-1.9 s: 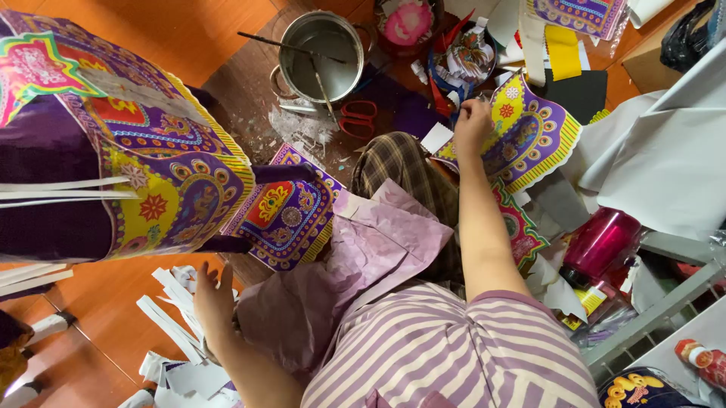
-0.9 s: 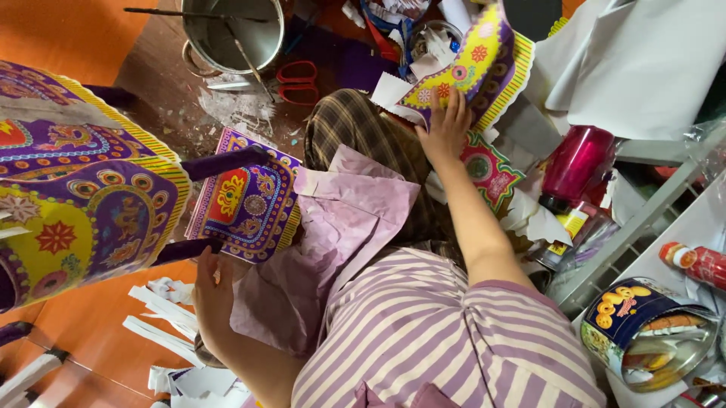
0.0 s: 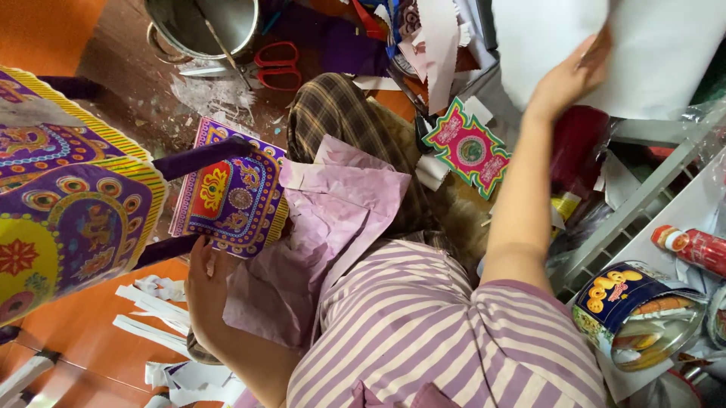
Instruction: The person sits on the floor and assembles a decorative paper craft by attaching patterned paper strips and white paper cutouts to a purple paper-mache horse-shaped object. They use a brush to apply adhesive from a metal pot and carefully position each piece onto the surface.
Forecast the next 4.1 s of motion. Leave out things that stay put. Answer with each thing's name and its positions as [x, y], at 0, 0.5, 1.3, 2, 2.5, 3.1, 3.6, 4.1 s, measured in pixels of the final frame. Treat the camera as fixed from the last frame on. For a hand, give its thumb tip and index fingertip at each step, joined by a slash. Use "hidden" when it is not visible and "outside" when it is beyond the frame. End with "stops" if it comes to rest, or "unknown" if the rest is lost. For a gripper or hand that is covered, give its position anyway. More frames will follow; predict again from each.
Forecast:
yellow and purple curved patterned paper: [550, 40] [530, 21] [538, 16] stops
wide red paper strip with white back: [439, 51] [439, 51] [515, 13] [501, 9] [496, 20] [505, 37] stops
pink and green paper ornament: [468, 148] [468, 148] [468, 148] [468, 148] [468, 148] [468, 148] [505, 130] [513, 160]
left hand: [225, 255]/[203, 240] [226, 252]/[205, 239] [228, 250]/[204, 236] [229, 249]/[206, 234] [231, 246]/[208, 231] [237, 253]/[214, 235] [238, 244]/[218, 227] [239, 242]/[218, 223]
right hand: [590, 38]/[602, 24] [509, 55]/[515, 16] [498, 38]/[503, 18] [512, 37]/[518, 8] [486, 55]/outside [386, 84]/[368, 56] [430, 115]/[431, 92] [458, 130]/[456, 120]

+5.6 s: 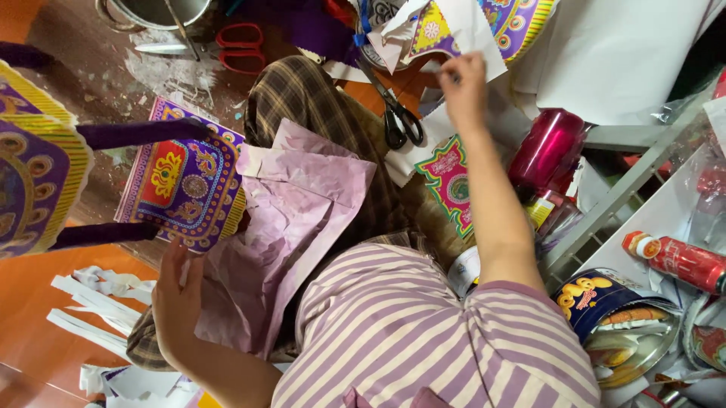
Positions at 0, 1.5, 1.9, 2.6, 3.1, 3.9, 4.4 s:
blue serrated paper strip: hidden [365, 207] [385, 51] [168, 298] outside outside [39, 224]
left hand: [199, 263]/[178, 239] [281, 178]/[277, 156] [250, 194]/[230, 170] [178, 350]/[144, 327] outside outside outside
right hand: [443, 75]/[443, 73] [397, 161]/[390, 162] [378, 91]/[381, 83] [218, 256]/[203, 261] [182, 104]/[143, 80] outside outside

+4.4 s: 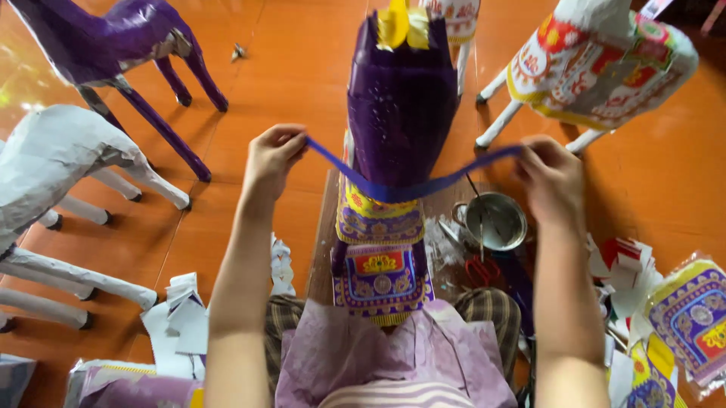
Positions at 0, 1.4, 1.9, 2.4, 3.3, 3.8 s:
blue serrated paper strip: [399, 193] [377, 181] [371, 179] [369, 184] [363, 179] [368, 167]
left hand: [306, 136]/[302, 128] [313, 136]/[335, 134] [314, 140]/[336, 130] [309, 133]/[335, 124] [314, 124]/[338, 99] [322, 121]/[345, 97]
right hand: [517, 148]/[520, 153] [399, 118]/[403, 118] [399, 140]/[399, 111] [427, 124]/[411, 104] [417, 149]/[404, 131] [377, 141]/[372, 141]

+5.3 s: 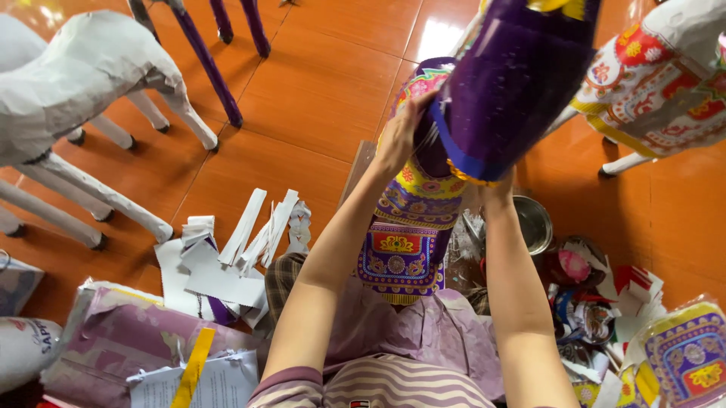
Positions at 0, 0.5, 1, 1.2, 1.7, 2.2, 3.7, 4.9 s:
blue serrated paper strip: [465, 162] [451, 156] [440, 162] [466, 176] stops
white feathered paper cutout: hidden hidden hidden hidden hidden hidden [604, 272] [408, 267]
left hand: [418, 98]/[445, 87] [392, 93]/[418, 79] [386, 97]/[416, 92] [331, 125]/[340, 113] [330, 231]/[332, 228] [309, 226]/[313, 225] [319, 238]/[322, 237] [406, 275]/[403, 272]
right hand: [471, 119]/[482, 102] [509, 127]/[494, 87] [504, 139]/[471, 111] [540, 177]/[525, 156] [444, 289]/[436, 303] [490, 362]/[487, 371] [603, 289]/[605, 290] [407, 277]/[406, 249]

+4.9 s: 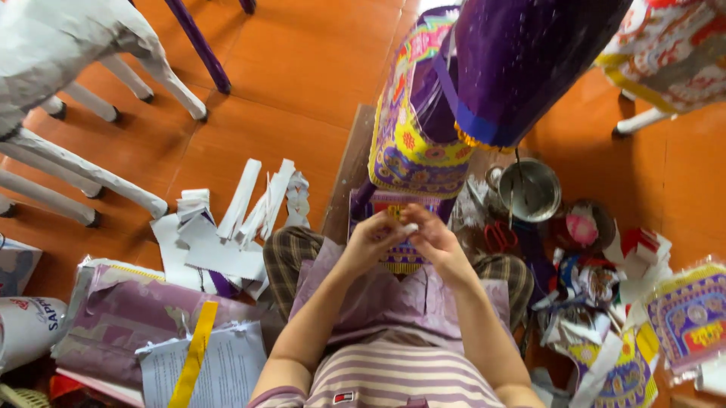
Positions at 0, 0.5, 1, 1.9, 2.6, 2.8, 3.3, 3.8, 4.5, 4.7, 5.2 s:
white feathered paper cutout: [408, 229] [407, 234] [413, 233] [533, 44] [543, 27] [543, 29] [533, 44] stops
left hand: [406, 237]/[403, 234] [406, 238]/[402, 234] [418, 237]/[409, 231] [468, 110]/[406, 19] [495, 73]/outside [500, 76]/outside [479, 51]/outside [439, 111]/[470, 82] [355, 150]/[360, 133] [362, 203]/[363, 197] [383, 202]/[386, 206]
right hand: [408, 239]/[407, 211] [407, 233]/[412, 235] [414, 231]/[418, 220] outside outside outside [544, 80]/[570, 14] [574, 139]/[560, 25] [488, 204]/[494, 197] [499, 248]/[502, 251] [553, 293]/[551, 292]

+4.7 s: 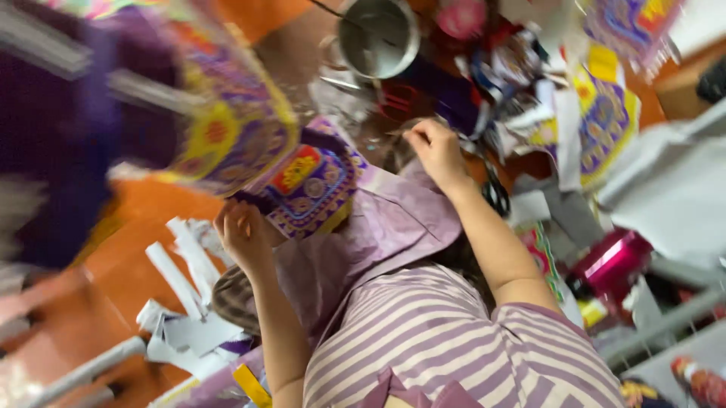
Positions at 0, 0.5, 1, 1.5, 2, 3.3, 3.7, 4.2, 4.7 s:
black and white paper eye: hidden hidden [498, 109] [375, 180] [343, 188] [13, 193] outside outside outside
black and white paper eye: hidden hidden hidden [522, 100] [505, 105] [231, 61] [17, 24] outside outside
left hand: [253, 209]/[247, 206] [265, 196]/[273, 195] [278, 206]/[282, 200] [375, 194]/[375, 180] [339, 193]/[341, 190] [29, 189]/outside outside outside outside
right hand: [405, 134]/[410, 135] [506, 112]/[504, 112] [502, 108]/[503, 107] [379, 185]/[373, 171] [507, 111]/[520, 103] [246, 28]/[254, 20] outside outside outside

